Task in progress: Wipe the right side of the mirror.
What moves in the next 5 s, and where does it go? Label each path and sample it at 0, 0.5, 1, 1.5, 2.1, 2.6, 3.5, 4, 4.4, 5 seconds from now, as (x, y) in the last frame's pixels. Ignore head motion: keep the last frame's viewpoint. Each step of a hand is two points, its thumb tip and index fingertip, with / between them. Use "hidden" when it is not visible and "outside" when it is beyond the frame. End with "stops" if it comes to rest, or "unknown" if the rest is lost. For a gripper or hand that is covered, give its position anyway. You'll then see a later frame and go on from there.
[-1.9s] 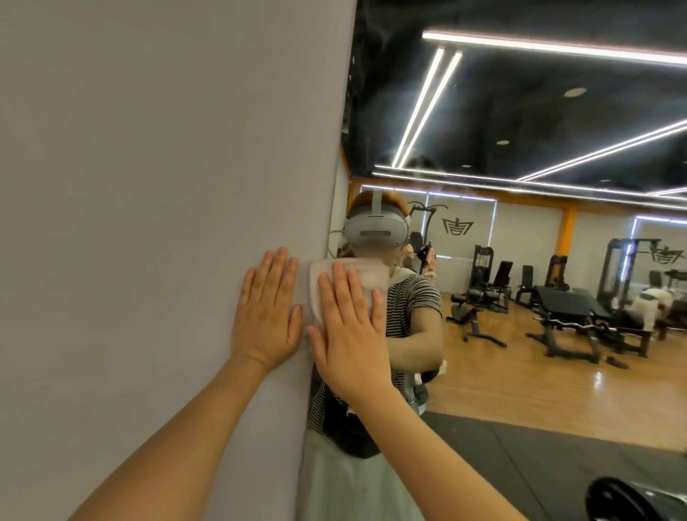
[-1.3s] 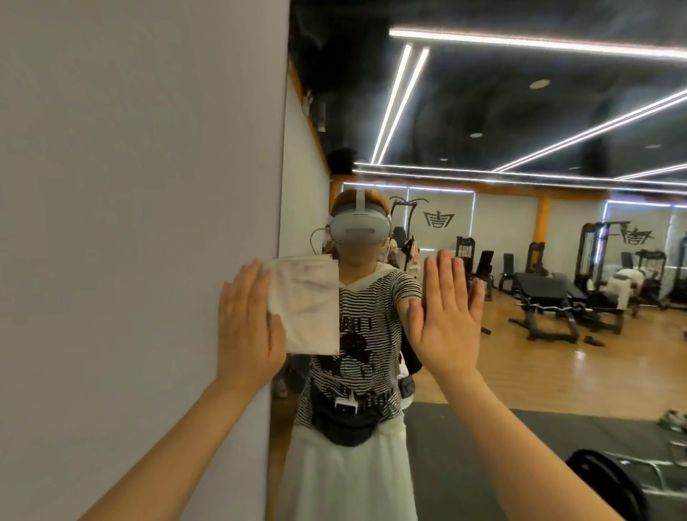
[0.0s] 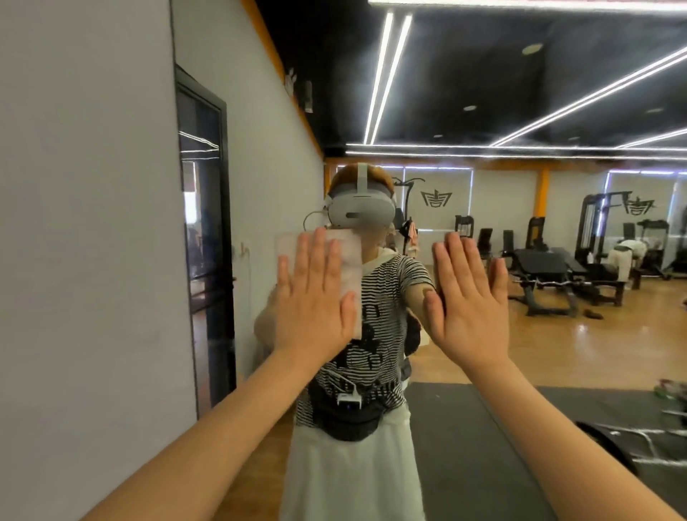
folded white cloth: (319, 285) (261, 284) (307, 276) (357, 274) (355, 277) (347, 281) (424, 287) (437, 288) (422, 289) (469, 292)
left hand: (343, 285)/(325, 229) (287, 275)/(249, 233) (330, 277)/(313, 224) (384, 276)/(360, 227) (382, 279)/(363, 225) (374, 278)/(352, 226) (457, 294)/(450, 233) (476, 280)/(443, 236) (452, 288)/(443, 237) (496, 304)/(500, 253)
right hand: (432, 283)/(446, 237) (432, 284)/(447, 237) (433, 283)/(445, 237) (432, 282)/(445, 238) (509, 291)/(529, 238) (555, 285)/(589, 234) (553, 285)/(589, 234) (557, 284)/(596, 233) (562, 283)/(594, 235) (564, 281)/(591, 235)

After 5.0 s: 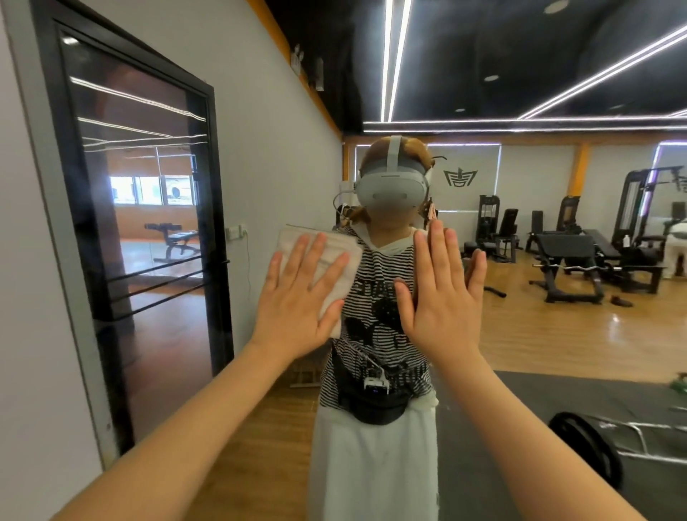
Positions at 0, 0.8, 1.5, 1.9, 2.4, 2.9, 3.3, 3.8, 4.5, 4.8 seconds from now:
folded white cloth: (315, 281) (303, 285) (360, 292) (357, 293) (434, 293) (372, 288) (438, 285) (492, 287) (523, 290) (520, 291)
left hand: (340, 294)/(340, 244) (332, 290)/(331, 238) (390, 281)/(373, 230) (390, 288)/(370, 235) (468, 288)/(445, 238) (405, 272)/(361, 238) (460, 300)/(462, 243) (529, 295)/(520, 238) (556, 289)/(539, 240) (544, 294)/(543, 240)
right hand: (401, 273)/(426, 226) (497, 282)/(524, 227) (619, 283)/(643, 234) (619, 285)/(648, 232) (616, 287)/(651, 231) (619, 285)/(650, 233) (619, 285)/(647, 234) (627, 284)/(646, 236) (622, 285)/(648, 237) (620, 289)/(653, 237)

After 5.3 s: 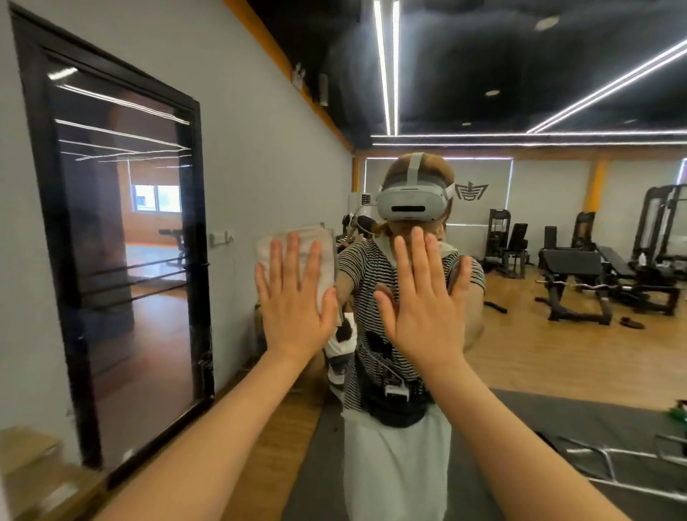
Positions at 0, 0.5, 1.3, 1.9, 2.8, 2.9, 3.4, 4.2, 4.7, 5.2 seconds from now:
folded white cloth: (297, 280) (297, 280) (301, 285) (363, 290) (341, 273) (343, 274) (413, 285) (471, 269) (566, 284) (524, 264)
left hand: (328, 283)/(311, 236) (330, 280)/(309, 233) (332, 276)/(304, 237) (396, 283)/(375, 238) (370, 265)/(328, 231) (371, 263)/(326, 232) (442, 282)/(412, 233) (503, 268)/(463, 224) (597, 302)/(593, 241) (559, 265)/(533, 213)
right hand: (381, 282)/(405, 233) (385, 287)/(405, 236) (651, 289)/outside (647, 291)/(686, 238) stops

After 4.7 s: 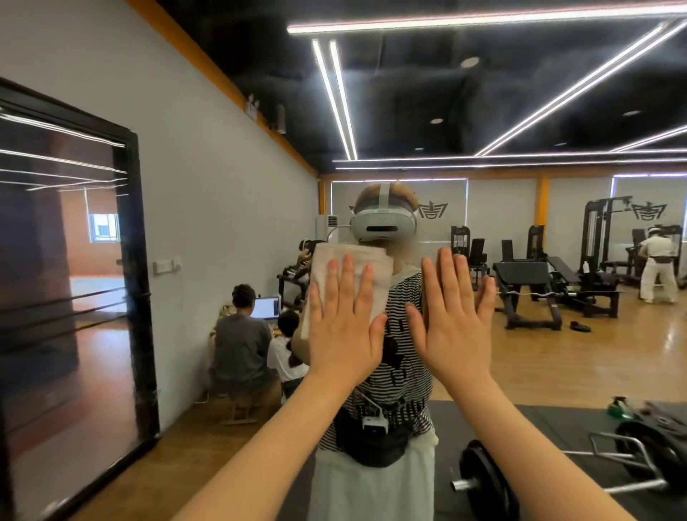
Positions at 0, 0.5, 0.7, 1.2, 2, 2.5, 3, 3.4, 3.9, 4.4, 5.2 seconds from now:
folded white cloth: (347, 295) (308, 280) (338, 286) (352, 292) (367, 302) (372, 299) (382, 298) (464, 292) (470, 297) (393, 299) (462, 288)
left hand: (378, 310)/(360, 258) (341, 280)/(312, 237) (369, 287)/(347, 242) (383, 294)/(363, 250) (399, 296)/(368, 256) (400, 293)/(373, 250) (412, 288)/(373, 255) (482, 293)/(478, 246) (496, 283)/(458, 252) (416, 290)/(380, 261) (487, 278)/(451, 247)
right hand: (411, 297)/(436, 252) (410, 299)/(434, 252) (410, 299)/(434, 253) (414, 300)/(431, 254) (646, 291)/(665, 242) (638, 269)/(674, 225) (641, 272)/(671, 228) stops

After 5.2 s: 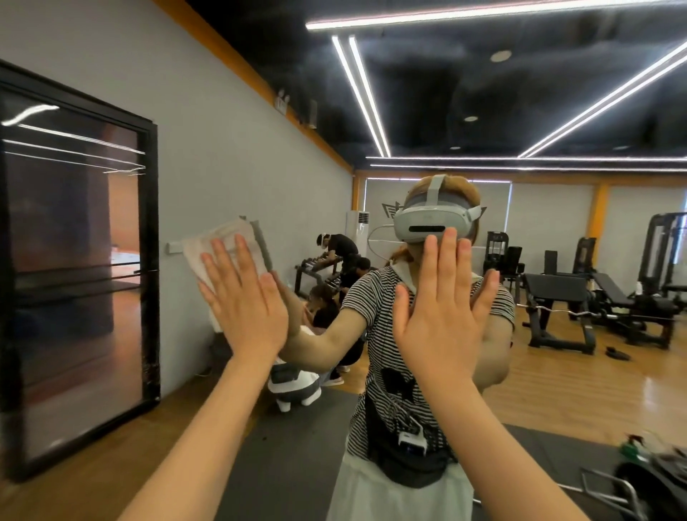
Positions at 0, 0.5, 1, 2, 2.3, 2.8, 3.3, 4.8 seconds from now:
folded white cloth: (230, 276) (304, 278) (330, 288) (368, 306) (367, 305) (455, 320) (422, 314) (419, 306)
left hand: (261, 269)/(230, 236) (320, 305)/(327, 255) (361, 296)/(346, 249) (405, 314)/(388, 266) (396, 308)/(380, 262) (488, 328)/(474, 265) (451, 306)/(414, 262) (445, 309)/(406, 262)
right hand: (406, 279)/(443, 233) (407, 279)/(443, 233) (405, 279)/(443, 232) (662, 320)/outside (657, 318)/outside (657, 318)/outside (658, 320)/outside (661, 321)/outside

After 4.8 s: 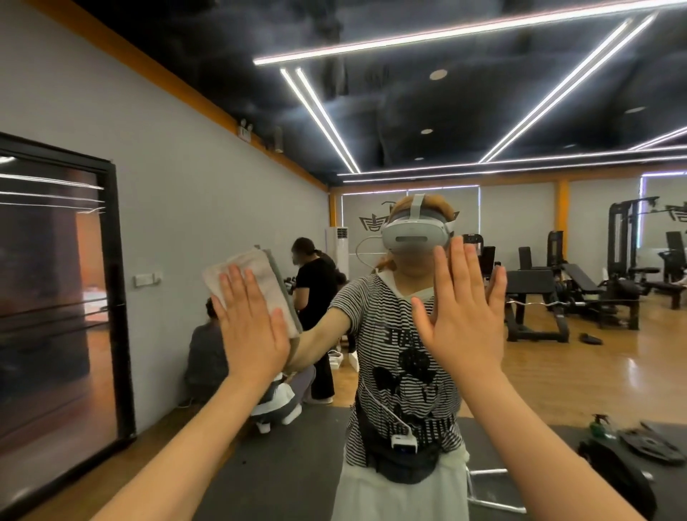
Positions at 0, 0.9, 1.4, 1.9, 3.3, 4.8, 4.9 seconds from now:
folded white cloth: (252, 301) (362, 300) (359, 302) (358, 305) (460, 305) (514, 309) (545, 312)
left hand: (273, 302)/(241, 268) (387, 316)/(366, 265) (386, 317)/(366, 265) (382, 315)/(356, 272) (491, 306)/(457, 263) (545, 311)/(513, 270) (577, 321)/(553, 272)
right hand: (416, 291)/(446, 241) (417, 290)/(445, 241) (425, 294)/(444, 245) (662, 292)/outside (667, 296)/outside stops

